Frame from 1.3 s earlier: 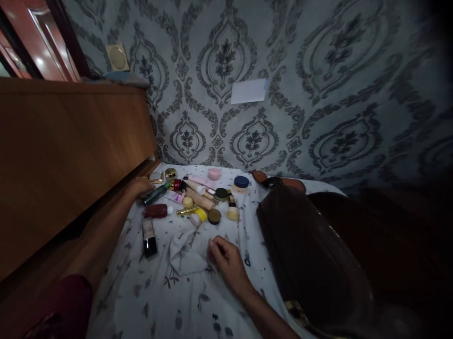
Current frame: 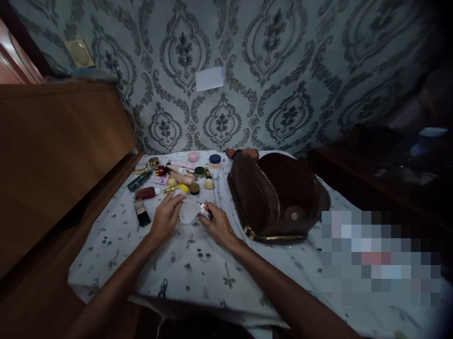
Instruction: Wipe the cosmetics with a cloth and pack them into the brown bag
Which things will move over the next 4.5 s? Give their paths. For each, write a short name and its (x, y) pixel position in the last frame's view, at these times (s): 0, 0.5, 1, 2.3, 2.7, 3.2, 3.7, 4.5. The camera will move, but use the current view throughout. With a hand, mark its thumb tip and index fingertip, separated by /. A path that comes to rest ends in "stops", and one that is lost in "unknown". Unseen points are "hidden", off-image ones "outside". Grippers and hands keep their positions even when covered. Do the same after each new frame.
round pink-lidded cosmetic jar: (205, 210) (204, 208) (204, 205) (203, 222) (205, 220) (207, 211) (208, 211) (203, 210)
white wiping cloth: (188, 210) (203, 215) (190, 211) (204, 205) (212, 206) (216, 210) (215, 210) hidden
left hand: (181, 204)/(187, 199) (203, 209)/(206, 201) (190, 199)/(195, 198) (213, 231)/(209, 202) (212, 227)/(210, 204) (213, 225)/(211, 195) (211, 224)/(207, 196) (208, 221)/(200, 197)
right hand: (201, 217)/(198, 211) (204, 220)/(199, 210) (203, 205)/(204, 199) (208, 200)/(191, 211) (211, 199)/(195, 208) (218, 197)/(200, 202) (215, 197)/(203, 201) unknown

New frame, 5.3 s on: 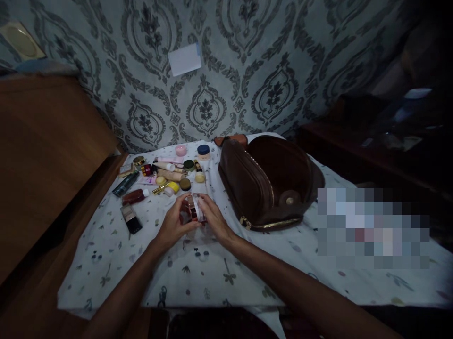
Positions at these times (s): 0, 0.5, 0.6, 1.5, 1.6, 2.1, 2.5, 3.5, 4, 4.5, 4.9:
round pink-lidded cosmetic jar: (193, 208) (191, 208) (192, 209) (197, 208) (197, 208) (196, 208) (196, 211) (188, 212) (188, 216) (183, 223) (181, 229)
white wiping cloth: (200, 213) (200, 216) (201, 218) (202, 226) (202, 227) (201, 227) (200, 228) hidden hidden hidden hidden
left hand: (201, 223)/(190, 194) (200, 222)/(190, 194) (201, 223)/(191, 194) (200, 223)/(194, 193) (201, 224)/(190, 191) (200, 221)/(188, 191) (202, 225)/(194, 193) (189, 215)/(192, 198) (182, 205)/(190, 203) unknown
right hand: (197, 197)/(191, 197) (196, 201)/(191, 194) (196, 200)/(191, 195) (203, 194)/(193, 202) (202, 194)/(192, 201) (201, 194)/(190, 201) (201, 194)/(188, 201) (198, 199)/(185, 211) (187, 226)/(182, 209) (175, 242)/(179, 205) (175, 247)/(175, 209)

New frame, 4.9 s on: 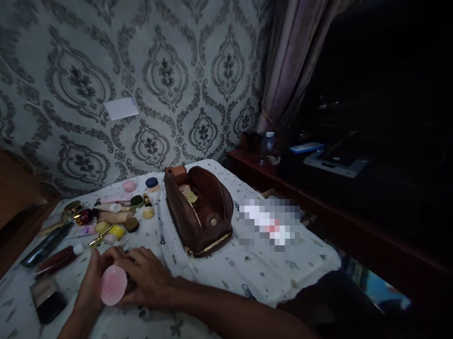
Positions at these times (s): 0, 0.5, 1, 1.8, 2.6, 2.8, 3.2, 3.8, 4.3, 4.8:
round pink-lidded cosmetic jar: (115, 284) (132, 246) (129, 250) (132, 238) (124, 245) (123, 245) (133, 234) (128, 244) (129, 240) (129, 244)
white wiping cloth: hidden hidden hidden (109, 253) (115, 261) (114, 262) (126, 256) (114, 257) stops
left hand: (99, 246)/(116, 261) (128, 247)/(131, 235) (114, 243)/(129, 239) (114, 246)/(120, 243) (115, 253)/(120, 246) (111, 250)/(119, 246) (124, 256)/(125, 248) (110, 248)/(109, 245) (116, 246)/(118, 240) (116, 247)/(114, 242)
right hand: (107, 314)/(110, 261) (124, 260)/(134, 238) (122, 267)/(128, 245) (130, 246)/(134, 231) (130, 248)/(136, 236) (130, 246)/(131, 235) (138, 239)/(142, 224) (129, 250)/(136, 229) (131, 246)/(138, 228) (124, 260)/(135, 230)

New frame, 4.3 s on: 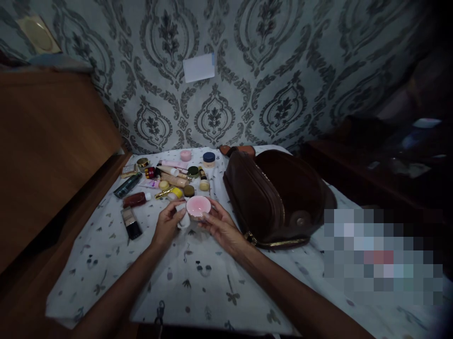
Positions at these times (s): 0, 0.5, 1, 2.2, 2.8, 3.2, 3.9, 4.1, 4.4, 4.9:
round pink-lidded cosmetic jar: (198, 207) (198, 211) (197, 217) (197, 224) (201, 216) (199, 216) (206, 210) (203, 214) (198, 210) (193, 216)
left hand: (187, 208)/(186, 204) (185, 209)/(181, 204) (185, 211)/(185, 208) (191, 217)/(192, 216) (184, 223)/(186, 225) (180, 214)/(183, 211) (185, 216)/(188, 213) (184, 212)/(186, 207) (190, 216)/(187, 202) (188, 216)/(188, 203)
right hand: (203, 214)/(205, 198) (196, 225)/(201, 200) (192, 231)/(198, 206) (188, 238)/(194, 220) (193, 229)/(197, 208) (194, 228)/(199, 205) (200, 217)/(204, 202) (206, 213)/(199, 207) (207, 211)/(199, 203) (195, 229)/(194, 207)

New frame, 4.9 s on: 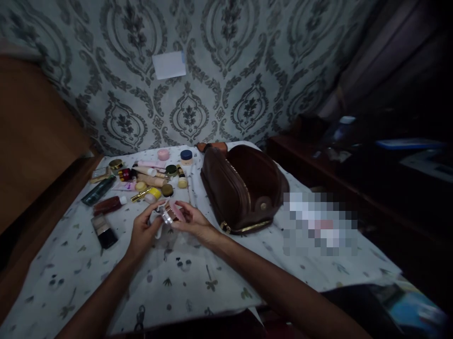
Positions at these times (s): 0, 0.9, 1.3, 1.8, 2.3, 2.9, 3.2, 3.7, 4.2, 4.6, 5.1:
round pink-lidded cosmetic jar: (171, 213) (176, 218) (182, 208) (187, 204) (184, 206) (175, 215) (175, 214) (185, 203) (181, 211) (182, 212) (253, 147)
white wiping cloth: (158, 224) (160, 220) (164, 216) (167, 224) (164, 224) (156, 219) (158, 217) (169, 224) (163, 221) (163, 217) (169, 218)
left hand: (165, 214)/(165, 201) (169, 214)/(169, 201) (167, 212)/(167, 201) (173, 217)/(171, 207) (170, 215)/(170, 210) (158, 207)/(160, 202) (163, 210)/(162, 203) (171, 217)/(173, 212) (165, 215)/(168, 209) (164, 216)/(169, 210) (169, 217)/(169, 213)
right hand: (172, 225)/(171, 204) (171, 230)/(173, 209) (173, 222)/(181, 198) (174, 217)/(189, 194) (175, 217)/(182, 192) (171, 231)/(170, 201) (172, 229)/(171, 200) (178, 217)/(185, 189) (178, 222)/(179, 198) (174, 229)/(178, 199) (243, 168)/(243, 133)

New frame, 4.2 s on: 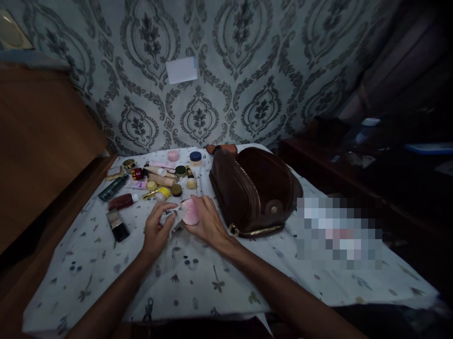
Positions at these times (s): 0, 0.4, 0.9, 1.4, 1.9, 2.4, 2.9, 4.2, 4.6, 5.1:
round pink-lidded cosmetic jar: (190, 211) (193, 211) (294, 143) (270, 143) (256, 164) hidden hidden hidden hidden hidden
white wiping cloth: (173, 219) (173, 216) (178, 217) (183, 220) stops
right hand: (186, 222)/(188, 198) (182, 228)/(187, 198) (254, 169)/(254, 136) (257, 160)/(249, 136) (254, 170)/(242, 160) (243, 165)/(237, 164) (239, 167)/(236, 163) (241, 175)/(235, 176) (246, 171)/(242, 163) unknown

